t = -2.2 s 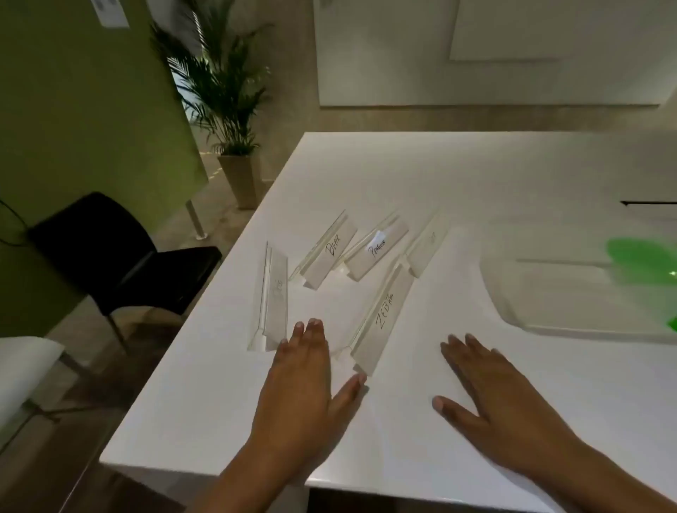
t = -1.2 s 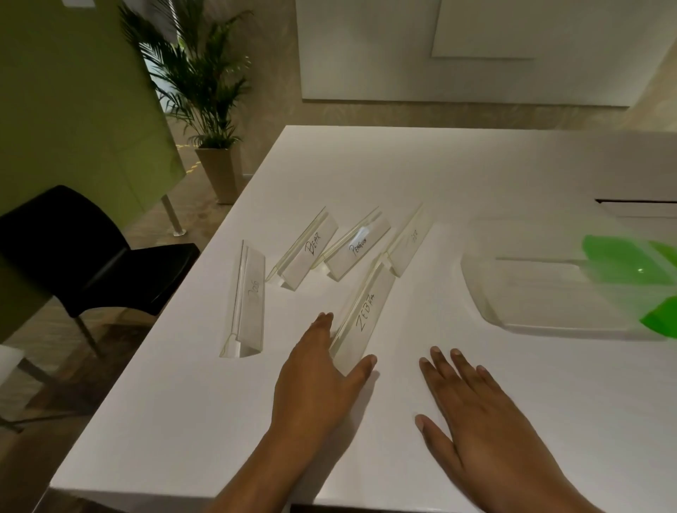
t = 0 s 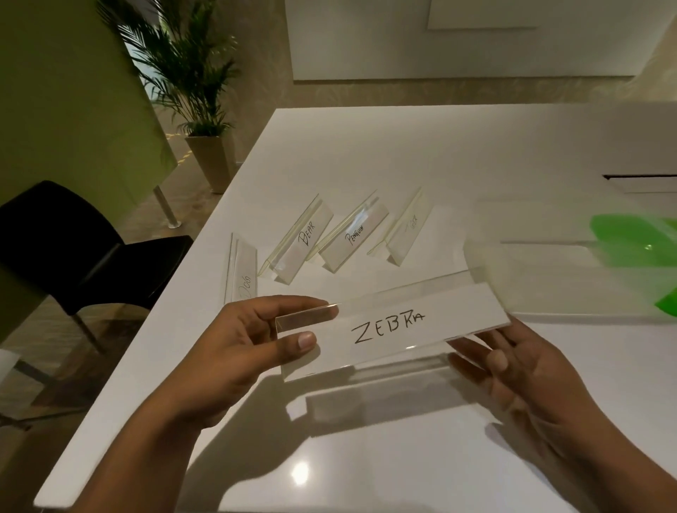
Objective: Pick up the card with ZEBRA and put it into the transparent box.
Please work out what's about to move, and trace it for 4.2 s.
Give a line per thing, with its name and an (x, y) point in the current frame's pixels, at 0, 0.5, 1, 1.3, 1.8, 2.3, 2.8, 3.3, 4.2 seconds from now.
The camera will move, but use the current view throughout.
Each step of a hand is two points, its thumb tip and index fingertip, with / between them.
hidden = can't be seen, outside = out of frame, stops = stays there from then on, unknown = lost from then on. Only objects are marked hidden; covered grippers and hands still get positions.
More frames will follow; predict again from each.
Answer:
ZEBRA card in clear holder: (389, 325) (424, 314) (439, 290) (442, 289) (435, 291) (418, 294) (506, 305) (598, 205) (531, 251)
left hand: (320, 341)/(327, 308) (341, 321)/(352, 282) (368, 313)/(339, 262) (370, 309)/(354, 269) (359, 306)/(346, 268) (344, 303)/(338, 258) (422, 311)/(405, 240) (463, 330)/(417, 294) (427, 319)/(408, 298)
right hand: (478, 363)/(460, 311) (551, 338)/(529, 331) (537, 326)/(542, 329) (571, 335)/(543, 333) (559, 326)/(532, 317) (508, 317)/(532, 223) (545, 357)/(522, 266) (640, 235)/(609, 190) (550, 268)/(536, 234)

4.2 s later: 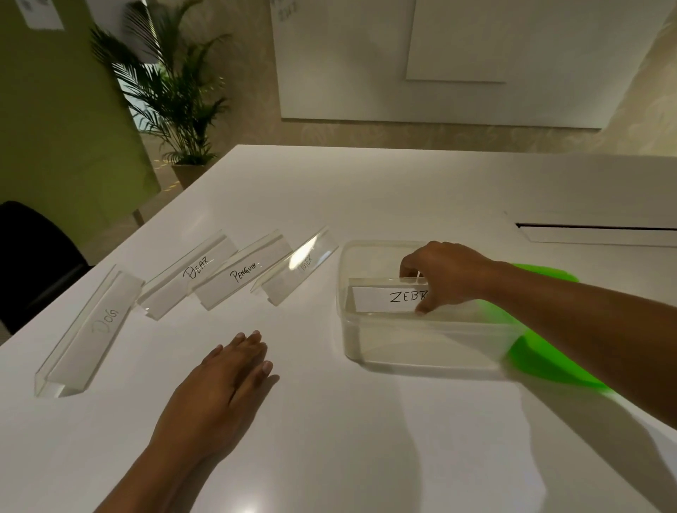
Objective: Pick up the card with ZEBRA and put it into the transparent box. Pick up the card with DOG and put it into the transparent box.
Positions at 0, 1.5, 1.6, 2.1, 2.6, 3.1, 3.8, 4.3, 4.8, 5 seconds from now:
DOG card in clear holder: (95, 330) (95, 330) (95, 330) (95, 330) (95, 330) (95, 330) (103, 316) (15, 340) (36, 375) (116, 375)
left hand: (263, 364)/(266, 340) (272, 369)/(265, 338) (271, 371)/(264, 334) (232, 377)/(237, 328) (200, 399)/(223, 343) (111, 348)/(114, 318) (82, 335)/(60, 325) outside outside (8, 392)/(51, 357)
right hand: (415, 316)/(408, 281) (391, 270)/(397, 253) (378, 247)/(387, 235) (234, 393)/(245, 363) (233, 394)/(260, 347) (203, 399)/(231, 353) (255, 411)/(265, 367) (248, 407)/(260, 363) (239, 392)/(242, 357) (237, 389)/(254, 341)

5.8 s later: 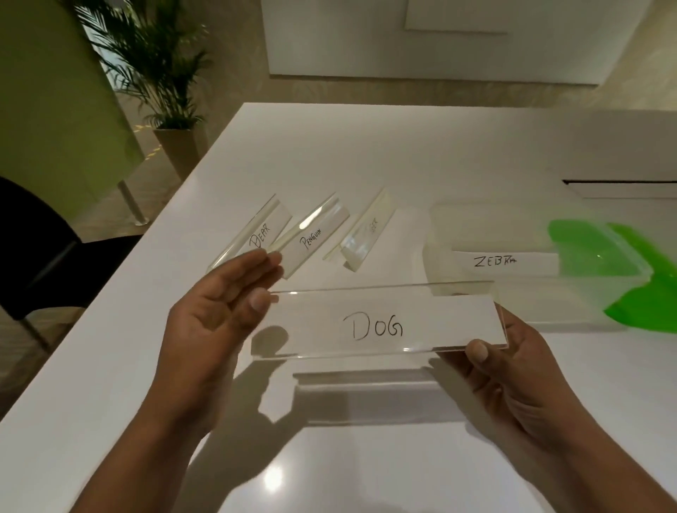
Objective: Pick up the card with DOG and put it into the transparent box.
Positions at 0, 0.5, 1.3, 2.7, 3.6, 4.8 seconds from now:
DOG card in clear holder: (374, 323) (392, 286) (389, 279) (522, 226) (504, 276) (506, 295)
left hand: (267, 295)/(270, 256) (311, 299)/(302, 258) (309, 291)/(300, 244) (341, 341)/(312, 284) (333, 340)/(310, 292) (333, 340)/(309, 296)
right hand: (463, 350)/(438, 303) (497, 314)/(465, 271) (491, 310)/(462, 264) (517, 273)/(524, 215) (521, 281)/(500, 266) (475, 224)/(474, 205)

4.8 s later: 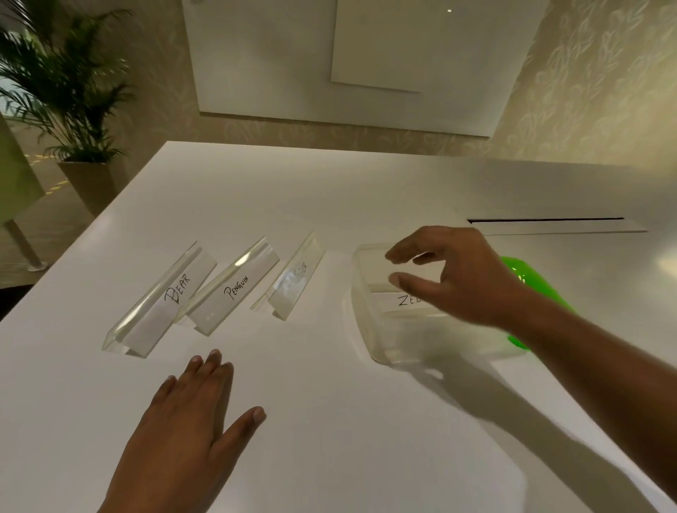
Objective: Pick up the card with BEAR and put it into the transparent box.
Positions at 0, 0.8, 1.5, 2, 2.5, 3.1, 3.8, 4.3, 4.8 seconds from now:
BEAR card in clear holder: (168, 297) (168, 297) (167, 290) (169, 292) (80, 309) (124, 402) (300, 404) (332, 364) (323, 362)
left hand: (258, 404)/(233, 353) (255, 401)/(228, 351) (152, 310)/(118, 292) (147, 315)/(139, 305) (38, 346)/(13, 326) (26, 463)/(41, 406) (213, 420)/(235, 371) (238, 391)/(222, 322) (246, 390)/(236, 326)
right hand: (390, 273)/(388, 255) (301, 425)/(306, 359) (294, 426)/(297, 356) (298, 432)/(297, 360) (295, 432)/(297, 366) (301, 446)/(298, 372) (393, 410)/(365, 357) (435, 370)/(398, 329) (434, 372)/(404, 340)

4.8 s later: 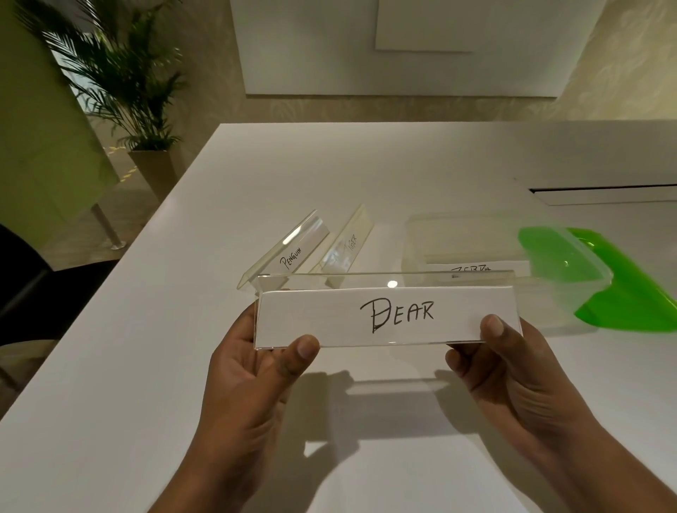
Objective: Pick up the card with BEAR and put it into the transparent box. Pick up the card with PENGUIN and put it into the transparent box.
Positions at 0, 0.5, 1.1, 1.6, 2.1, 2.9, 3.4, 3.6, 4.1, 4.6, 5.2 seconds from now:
BEAR card in clear holder: (389, 311) (384, 312) (443, 354) (457, 321) (491, 228) (469, 260) (476, 265) stops
left hand: (315, 337)/(300, 284) (311, 337)/(292, 283) (392, 390)/(354, 300) (370, 361)/(343, 269) (332, 360)/(310, 314) (331, 358)/(311, 310) (331, 359)/(311, 311) (330, 360)/(309, 312) (334, 356)/(309, 311) (267, 265)/(260, 252) (259, 268)/(257, 261)
right hand: (500, 330)/(464, 303) (491, 329)/(453, 299) (462, 398)/(440, 319) (466, 374)/(448, 303) (497, 261)/(484, 216) (478, 275)/(460, 245) (464, 252)/(459, 227) (439, 231)/(439, 207) (363, 387)/(356, 332) stops

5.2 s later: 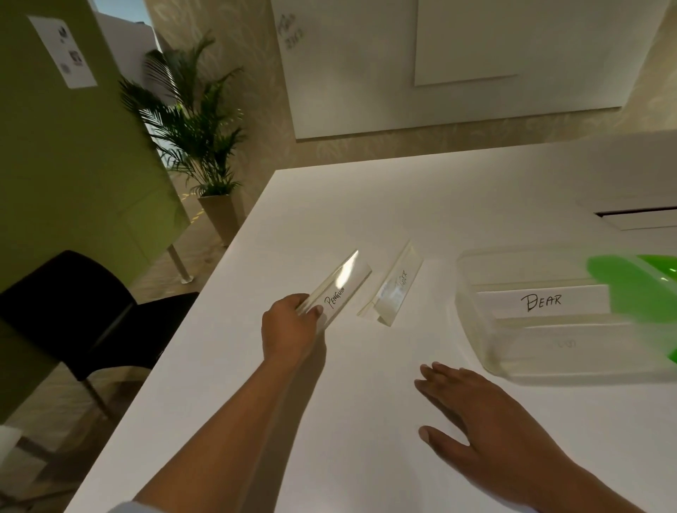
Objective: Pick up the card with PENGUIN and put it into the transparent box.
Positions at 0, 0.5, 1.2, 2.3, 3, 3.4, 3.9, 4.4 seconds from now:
PENGUIN card in clear holder: (336, 294) (277, 342) (378, 392) (406, 350) (428, 380) (462, 401) (549, 271) (546, 304)
left hand: (315, 306)/(313, 299) (246, 357)/(243, 339) (303, 400)/(320, 366) (359, 369)/(347, 317) (394, 387)/(379, 332) (457, 440)/(428, 359) (379, 377)/(344, 326) (367, 375)/(337, 341)
right hand: (421, 431)/(409, 375) (418, 435)/(407, 381) (477, 429)/(446, 352) (514, 391)/(478, 341) (505, 348)/(489, 297) (478, 459)/(452, 370) (563, 312)/(543, 252) (570, 329)/(550, 292)

